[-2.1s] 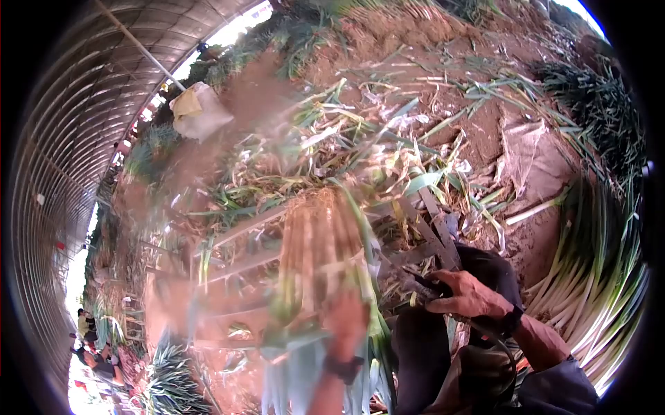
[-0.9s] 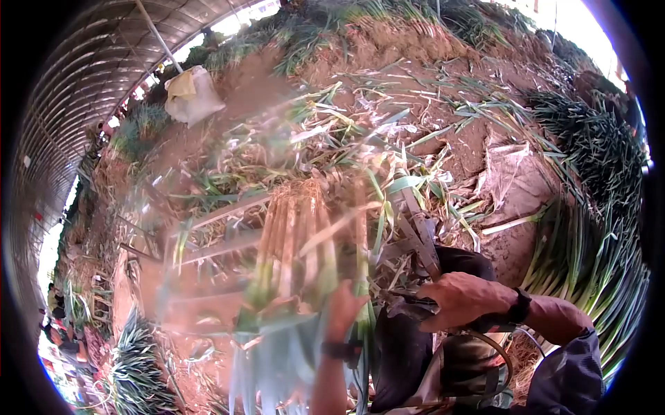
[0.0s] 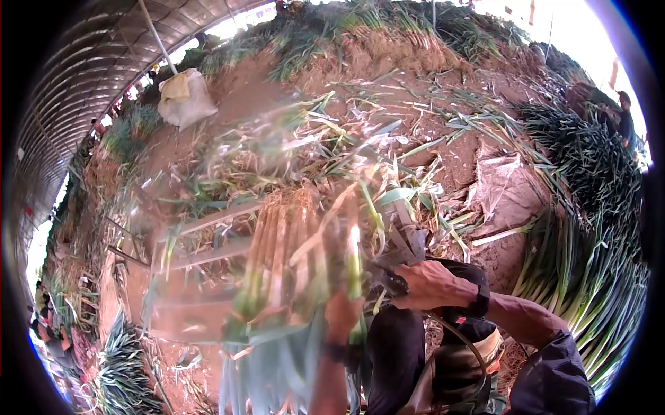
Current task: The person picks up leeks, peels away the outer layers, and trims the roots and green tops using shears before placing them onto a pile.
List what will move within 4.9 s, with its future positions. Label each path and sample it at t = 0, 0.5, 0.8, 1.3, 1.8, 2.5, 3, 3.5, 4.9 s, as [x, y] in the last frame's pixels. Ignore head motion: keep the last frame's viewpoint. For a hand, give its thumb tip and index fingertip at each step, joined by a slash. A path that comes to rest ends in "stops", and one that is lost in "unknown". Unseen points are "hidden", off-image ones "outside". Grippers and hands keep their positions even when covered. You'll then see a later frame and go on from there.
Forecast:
dark metal hand tool: [387, 278] [378, 243] [386, 247] [422, 285] [380, 317] [360, 292] [346, 264] [329, 232] [386, 277]
bunch of leeks: [353, 296] [352, 292] [347, 289] [354, 293] [324, 306] [322, 295] [320, 292] [322, 286] [345, 295]
left hand: [365, 298]/[348, 286] [363, 298]/[343, 286] [357, 296]/[337, 285] [366, 300]/[346, 286] [323, 307]/[314, 301] [306, 293]/[300, 286] [332, 298]/[317, 291] [334, 295]/[320, 289] [358, 307]/[344, 294]
right hand: [399, 301]/[395, 272] [387, 264]/[380, 233] [398, 270]/[391, 245] [434, 311]/[434, 284] [401, 336]/[403, 312] [378, 312]/[382, 293] [358, 282]/[365, 263] [343, 250]/[331, 227] [400, 301]/[404, 277]

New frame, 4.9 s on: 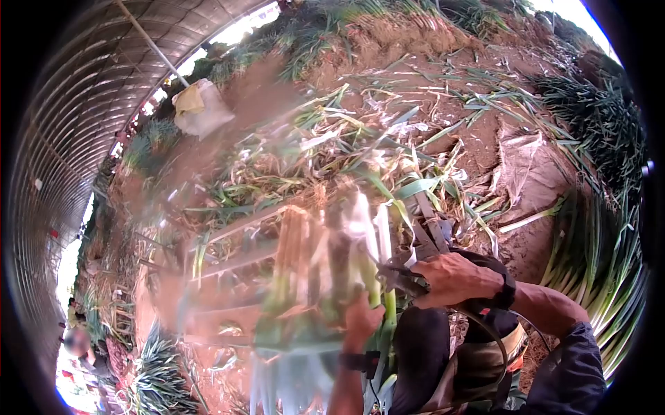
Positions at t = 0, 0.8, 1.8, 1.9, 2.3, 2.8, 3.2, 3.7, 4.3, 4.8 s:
dark metal hand tool: [403, 279] [361, 315] [345, 267] [343, 260] [339, 238] [394, 294] [379, 291] [343, 343] [337, 323] [328, 279]
bunch of leeks: [369, 294] [327, 310] [326, 291] [326, 288] [333, 289] [344, 290] [353, 312] [321, 314] [317, 310] [315, 304]
left hand: [382, 305]/[368, 293] [333, 337]/[325, 332] [333, 302]/[322, 297] [335, 301]/[323, 297] [344, 302]/[327, 292] [354, 305]/[331, 287] [346, 324]/[337, 310] [297, 324]/[290, 320] [293, 318]/[290, 314] [304, 316]/[301, 313]
right hand: [417, 303]/[422, 278] [377, 336]/[381, 314] [358, 282]/[355, 263] [357, 274]/[347, 252] [352, 254]/[341, 235] [409, 308]/[391, 286] [396, 315]/[401, 290] [362, 358]/[366, 336] [344, 342]/[355, 319] [340, 293]/[332, 273]

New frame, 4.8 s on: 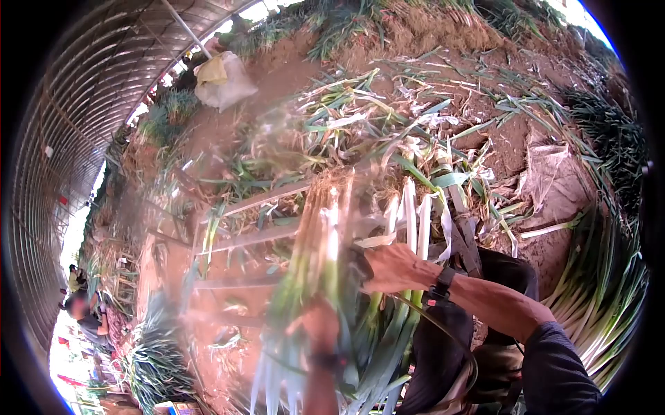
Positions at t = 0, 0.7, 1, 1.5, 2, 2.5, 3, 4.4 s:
dark metal hand tool: [359, 266] [394, 310] [392, 325] [385, 313] [367, 263] [362, 243] [420, 301] [379, 307]
bunch of leeks: [335, 290] [345, 301] [345, 300] [346, 297] [341, 283] [339, 286] [340, 273] [359, 286]
left hand: [322, 302]/[319, 299] [359, 309]/[333, 298] [357, 309]/[335, 301] [361, 307]/[343, 299] [348, 296]/[341, 295] [352, 294]/[334, 288] [344, 288]/[328, 279] [338, 304]/[330, 289]
right hand: [369, 282]/[363, 260] [406, 332]/[407, 314] [405, 353]/[414, 327] [398, 336]/[405, 310] [383, 286]/[381, 263] [374, 265]/[362, 236] [440, 334]/[434, 296] [394, 331]/[398, 306]

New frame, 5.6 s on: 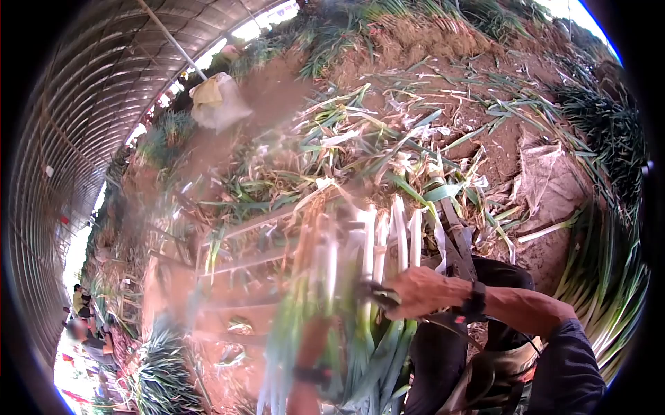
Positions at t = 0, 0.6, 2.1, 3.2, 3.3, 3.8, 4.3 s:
dark metal hand tool: [380, 295] [431, 274] [453, 269] hidden hidden hidden hidden
bunch of leeks: [348, 306] [374, 309] [386, 297] [366, 283] [362, 281] [369, 297] [377, 288]
left hand: [334, 323]/[333, 316] [360, 319]/[345, 313] [378, 304]/[373, 291] [351, 306]/[344, 286] [352, 306]/[344, 285] [350, 318]/[341, 295] [367, 310]/[358, 289]
right hand: [394, 314]/[388, 297] [444, 302]/[451, 274] [411, 299]/[414, 293] [400, 281]/[382, 275] [399, 281]/[378, 276] [400, 295]/[385, 280] [406, 301]/[384, 277]

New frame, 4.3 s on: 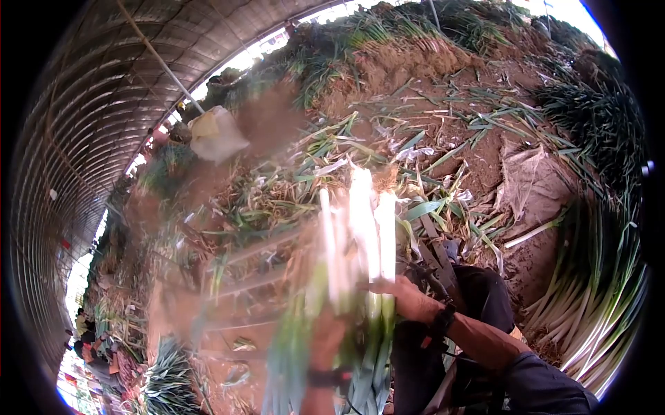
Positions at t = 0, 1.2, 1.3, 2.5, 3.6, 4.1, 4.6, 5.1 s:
bunch of leeks: [359, 296] [357, 310] [354, 310] [357, 343] [334, 350] [324, 367] [328, 371] [327, 377]
strip of leek skins and leaves: hidden hidden hidden hidden [378, 304] [376, 171] hidden hidden
strip of leek skins and leaves: hidden hidden hidden hidden hidden hidden [375, 310] [350, 179]
left hand: [352, 316]/[344, 299] [368, 333]/[355, 313] [362, 334]/[351, 315] [365, 367]/[358, 372] [341, 381]/[339, 361] [308, 394]/[332, 390] [322, 391]/[333, 387] [332, 399]/[330, 383]
right hand: [383, 305]/[362, 284] [370, 275]/[373, 251] [360, 278]/[359, 261] [441, 107]/[442, 111] [354, 272]/[346, 266] [376, 145]/[384, 148] [351, 299]/[329, 276] [362, 142]/[360, 134]

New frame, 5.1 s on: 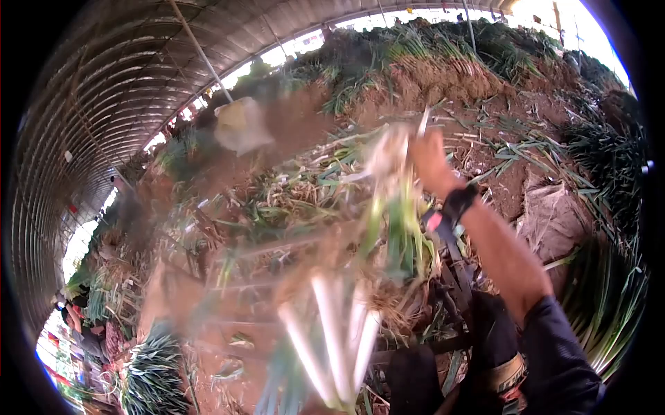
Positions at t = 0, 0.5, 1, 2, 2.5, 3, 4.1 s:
bunch of leeks: [339, 388] [316, 386] [348, 389] [358, 397] [254, 358] [124, 258] [467, 322]
strip of leek skins and leaves: [395, 192] [382, 177] hidden hidden hidden hidden hidden
left hand: [341, 410]/[341, 394] [328, 402]/[317, 377] [356, 407]/[352, 380] [352, 411]/[353, 384] [258, 361]/[232, 329] [94, 223]/[92, 216] [493, 338]/[505, 319]
right hand: [411, 157]/[410, 148] [406, 238]/[396, 232] [380, 250]/[366, 224] [468, 156]/[464, 156] [445, 311]/[431, 295] [477, 327]/[462, 315] [538, 349]/[541, 316]

